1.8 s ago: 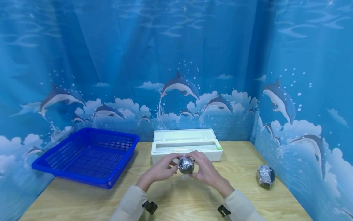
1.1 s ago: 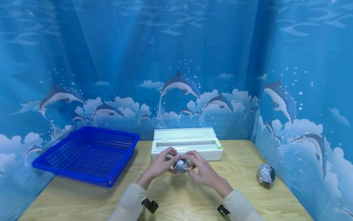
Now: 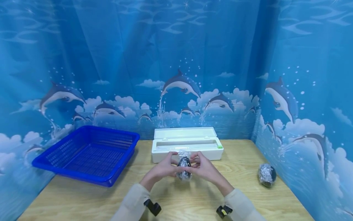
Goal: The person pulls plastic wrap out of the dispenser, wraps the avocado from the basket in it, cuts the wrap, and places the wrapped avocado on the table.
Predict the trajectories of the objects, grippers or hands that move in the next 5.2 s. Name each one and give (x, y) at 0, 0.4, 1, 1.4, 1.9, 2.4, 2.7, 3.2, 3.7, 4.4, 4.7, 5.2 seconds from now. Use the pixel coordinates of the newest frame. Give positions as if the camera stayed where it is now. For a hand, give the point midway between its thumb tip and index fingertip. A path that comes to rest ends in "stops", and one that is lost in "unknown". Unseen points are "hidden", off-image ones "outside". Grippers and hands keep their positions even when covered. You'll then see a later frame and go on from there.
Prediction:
plastic-wrapped avocado: (184, 170) (185, 176) (186, 178) (186, 178) (186, 179) (186, 178) (186, 179) (185, 179) (186, 179) (185, 180) (186, 172) (184, 166)
left hand: (181, 161) (181, 166) (182, 167) (182, 165) (182, 162) (184, 168) (185, 172) (184, 170) (184, 174) (184, 175) (183, 166) (181, 161)
right hand: (187, 164) (189, 169) (186, 176) (186, 171) (187, 170) (188, 172) (188, 168) (188, 171) (187, 171) (185, 175) (186, 168) (186, 165)

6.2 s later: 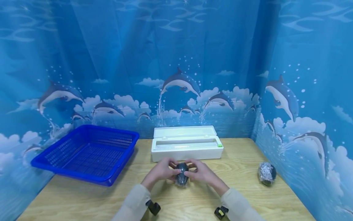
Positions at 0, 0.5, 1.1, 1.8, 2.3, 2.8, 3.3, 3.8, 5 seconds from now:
plastic-wrapped avocado: (182, 174) (181, 174) (181, 174) (182, 174) (182, 174) (183, 173) (188, 170) (201, 165) hidden
left hand: (180, 169) (178, 170) (178, 170) (178, 170) (178, 170) (180, 169) (185, 166) (199, 161) unknown
right hand: (183, 168) (183, 169) (184, 169) (183, 168) (184, 169) (185, 168) (189, 165) (202, 160) unknown

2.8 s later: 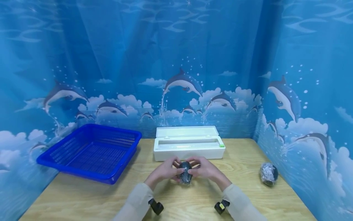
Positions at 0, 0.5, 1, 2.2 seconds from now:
plastic-wrapped avocado: (185, 173) (190, 170) (203, 164) hidden
left hand: (182, 169) (187, 165) (201, 161) unknown
right hand: (187, 167) (191, 164) (204, 159) unknown

